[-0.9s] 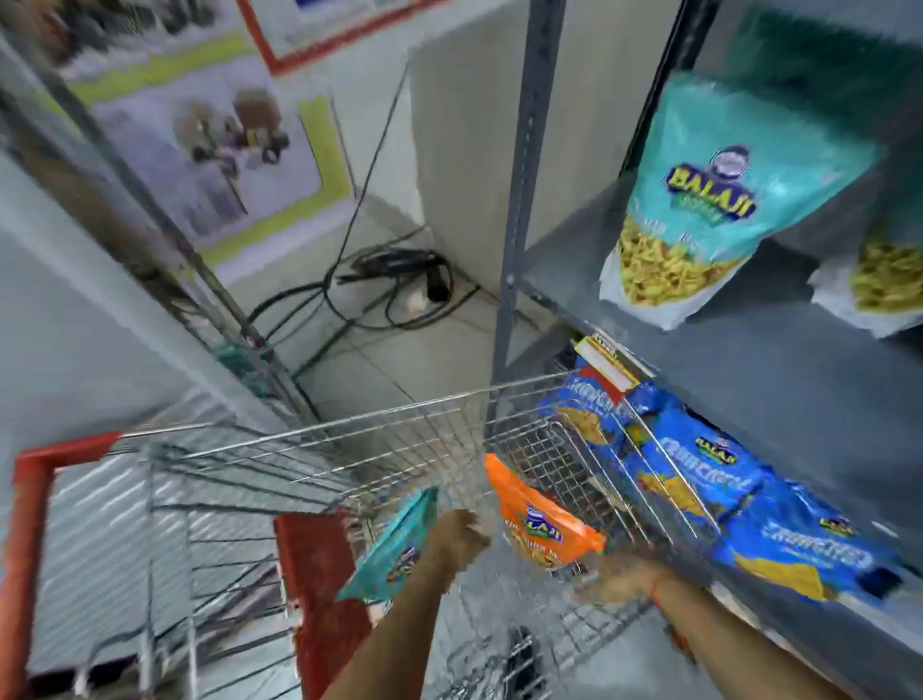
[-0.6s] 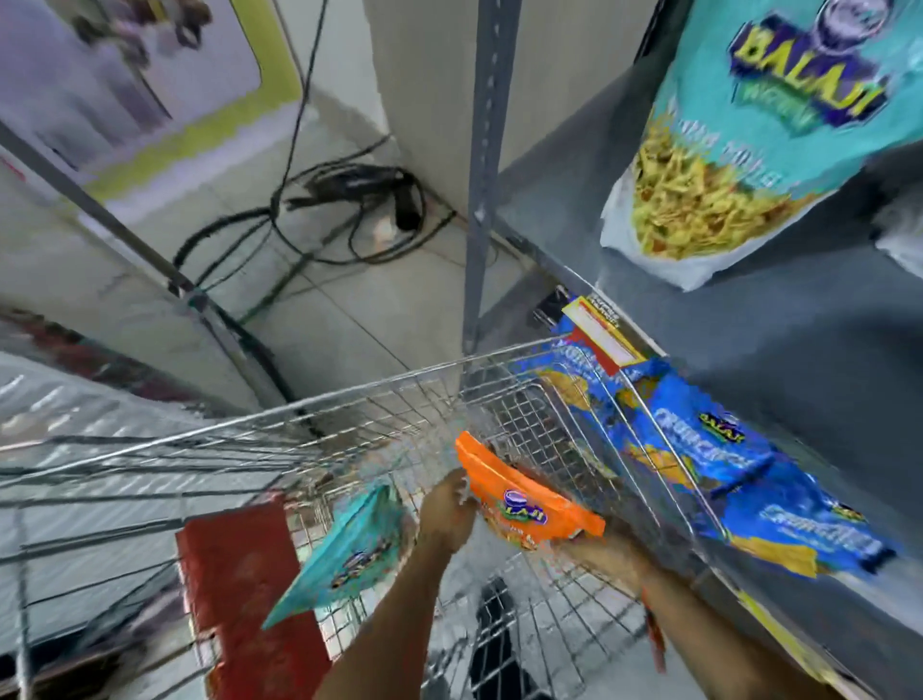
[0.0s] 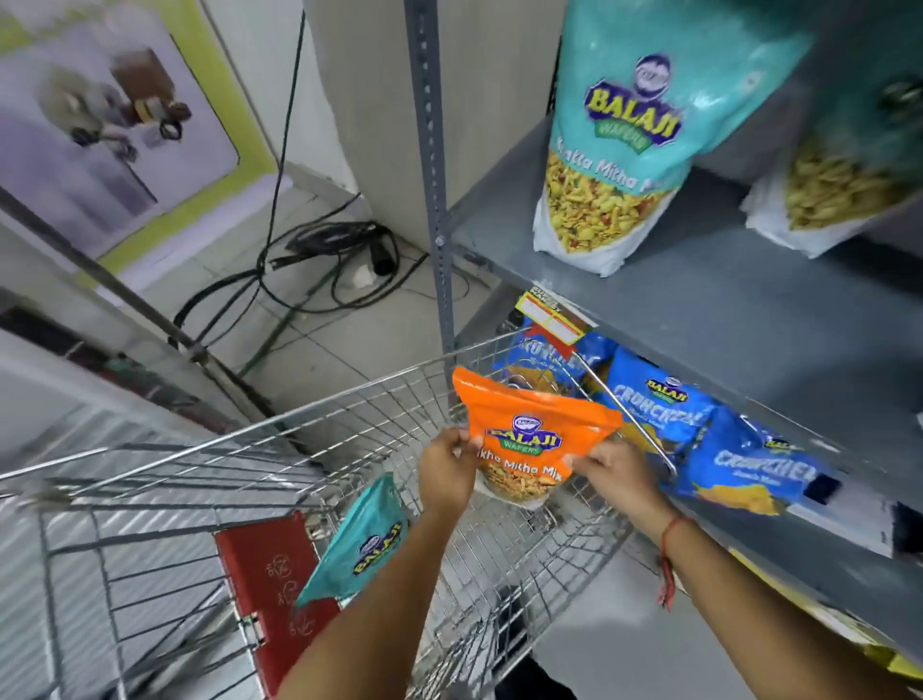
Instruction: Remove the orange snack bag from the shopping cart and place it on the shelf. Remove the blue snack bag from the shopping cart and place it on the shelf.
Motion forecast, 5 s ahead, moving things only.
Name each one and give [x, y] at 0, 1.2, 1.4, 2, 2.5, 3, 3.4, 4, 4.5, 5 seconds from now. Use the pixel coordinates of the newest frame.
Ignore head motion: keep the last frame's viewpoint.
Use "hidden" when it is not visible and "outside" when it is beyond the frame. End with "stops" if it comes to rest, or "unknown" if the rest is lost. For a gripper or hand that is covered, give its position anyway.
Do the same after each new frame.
orange Balaji Tikha Mitha Mix snack bag: [525, 445] hidden outside outside outside outside stops
teal Balaji Khatta Mitha Mix snack bag: [363, 544] [363, 544] [363, 544] [363, 544] [363, 544] [363, 544] [363, 544] [363, 544] [353, 541] [370, 519]

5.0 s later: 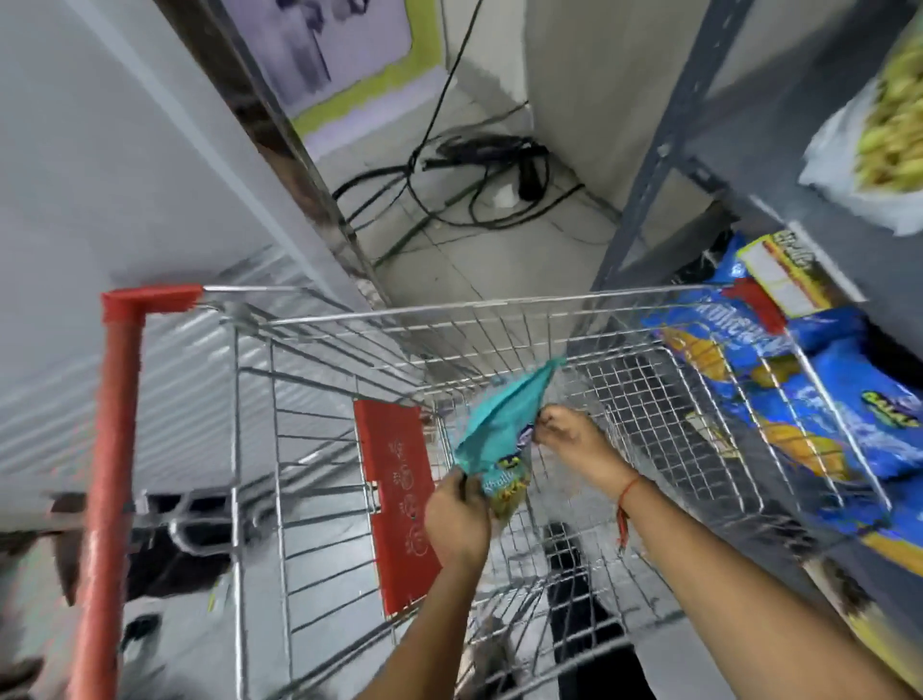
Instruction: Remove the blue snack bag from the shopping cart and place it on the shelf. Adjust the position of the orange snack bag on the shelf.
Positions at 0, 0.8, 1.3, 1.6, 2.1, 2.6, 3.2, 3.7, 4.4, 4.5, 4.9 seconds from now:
teal Balaji Khatta Mitha Mix snack bag: [502, 437] hidden hidden hidden outside outside outside outside outside stops

